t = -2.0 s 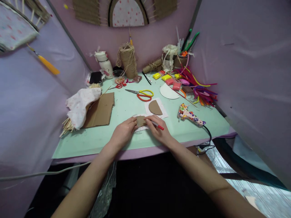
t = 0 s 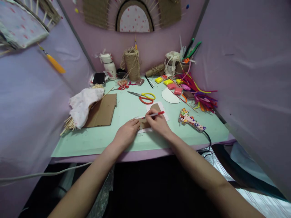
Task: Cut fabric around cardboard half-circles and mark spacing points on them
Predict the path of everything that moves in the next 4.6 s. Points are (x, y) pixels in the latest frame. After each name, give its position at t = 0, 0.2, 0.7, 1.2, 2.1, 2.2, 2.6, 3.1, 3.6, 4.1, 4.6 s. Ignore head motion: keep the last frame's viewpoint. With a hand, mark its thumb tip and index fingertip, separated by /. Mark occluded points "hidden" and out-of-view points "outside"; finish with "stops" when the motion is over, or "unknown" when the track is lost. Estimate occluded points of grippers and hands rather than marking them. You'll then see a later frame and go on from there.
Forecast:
red pen: (154, 114) (151, 115) (149, 116) (149, 118) (152, 127) (152, 128) (162, 127) (163, 129) (162, 136) (180, 126) (177, 127)
clear plastic protractor: (140, 132) (140, 133) (140, 132) (140, 132) (140, 133) (140, 133) (138, 135) (128, 138) (140, 141) (160, 129) (159, 129)
cardboard half-circle on white fabric: (144, 124) (144, 124) (144, 124) (144, 124) (144, 124) (144, 124) (144, 124) (144, 124) (144, 124) (142, 125) (135, 119)
left hand: (139, 127)/(141, 125) (138, 127)/(142, 125) (138, 127)/(142, 124) (138, 126)/(143, 124) (138, 127)/(142, 123) (138, 127)/(142, 124) (138, 130)/(140, 125) (134, 148)/(133, 134) (135, 159)/(143, 152) (138, 122)/(132, 114) (133, 117)/(132, 114)
right hand: (147, 116)/(147, 118) (145, 115)/(145, 117) (143, 116)/(144, 119) (142, 117)/(144, 120) (144, 126)/(147, 129) (145, 127)/(147, 130) (152, 125)/(153, 129) (155, 124)/(152, 123) (149, 131)/(152, 134) (166, 121)/(172, 121) (166, 122)/(171, 122)

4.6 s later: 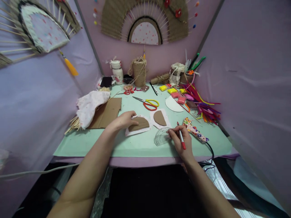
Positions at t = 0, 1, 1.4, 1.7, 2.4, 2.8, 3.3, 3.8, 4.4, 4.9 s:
red pen: (181, 136) (189, 142) (170, 124) (162, 125) (161, 129) stops
clear plastic protractor: (163, 137) (170, 137) (155, 129) (148, 130) stops
cardboard half-circle on white fabric: (139, 124) (131, 112) stops
cardboard half-circle on white fabric: (160, 119) (152, 128) (150, 131) stops
right hand: (170, 130)/(174, 131) (178, 131)/(184, 133) (161, 121)/(165, 120) (155, 124)/(156, 122) (155, 133)/(155, 127) stops

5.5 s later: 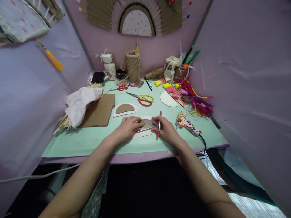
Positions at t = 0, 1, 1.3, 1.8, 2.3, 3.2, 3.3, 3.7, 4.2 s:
right hand: (152, 128)/(152, 120) (155, 127)/(158, 125) (155, 126)/(158, 125) (155, 127)/(158, 125) (155, 127)/(158, 125) (155, 127)/(150, 124) (155, 127)/(150, 123) (154, 127)/(150, 124) (152, 128)/(151, 127)

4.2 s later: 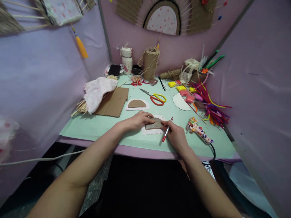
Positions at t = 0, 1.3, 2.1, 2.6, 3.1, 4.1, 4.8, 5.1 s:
red pen: (168, 130) (179, 128) (171, 138) (168, 137) (168, 136) (176, 132) (170, 124) (169, 124)
left hand: (149, 122)/(156, 123) (154, 125)/(156, 124) (154, 126)/(157, 126) (154, 126)/(157, 127) (154, 125)/(156, 126) (153, 124)/(155, 124) (152, 123)/(153, 118) (151, 123)/(152, 114)
right hand: (162, 127)/(161, 126) (171, 122)/(173, 123) (163, 132)/(163, 134) (161, 132)/(161, 134) (161, 132)/(161, 135) (169, 127)/(167, 123) (164, 124)/(162, 120) (163, 125)/(162, 120)

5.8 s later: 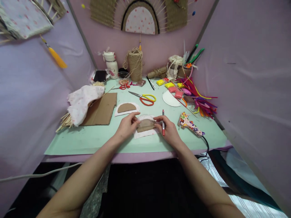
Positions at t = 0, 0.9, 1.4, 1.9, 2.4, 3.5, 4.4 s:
red pen: (163, 122) (160, 128) (158, 129) stops
clear plastic protractor: (145, 123) (144, 129) stops
left hand: (138, 121)/(140, 113) (144, 129)/(147, 122) (146, 132)/(147, 124) stops
right hand: (156, 124)/(155, 119) (155, 128)/(151, 125) stops

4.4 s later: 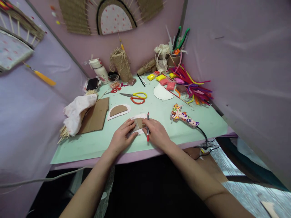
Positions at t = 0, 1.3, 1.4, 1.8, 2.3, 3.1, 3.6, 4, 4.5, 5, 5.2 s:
red pen: (148, 127) (148, 127) (148, 127) (148, 127) (148, 127) (146, 116) (146, 118) (145, 119) (145, 121) (148, 132) (149, 133)
right hand: (144, 128)/(141, 124) (145, 128)/(141, 125) (145, 128)/(141, 125) (144, 128)/(141, 125) (144, 128)/(140, 124) (140, 115)/(137, 118) (139, 117)/(136, 120) (138, 118)/(136, 121) (138, 120)/(137, 124) (139, 129)/(138, 132) (141, 130)/(140, 134)

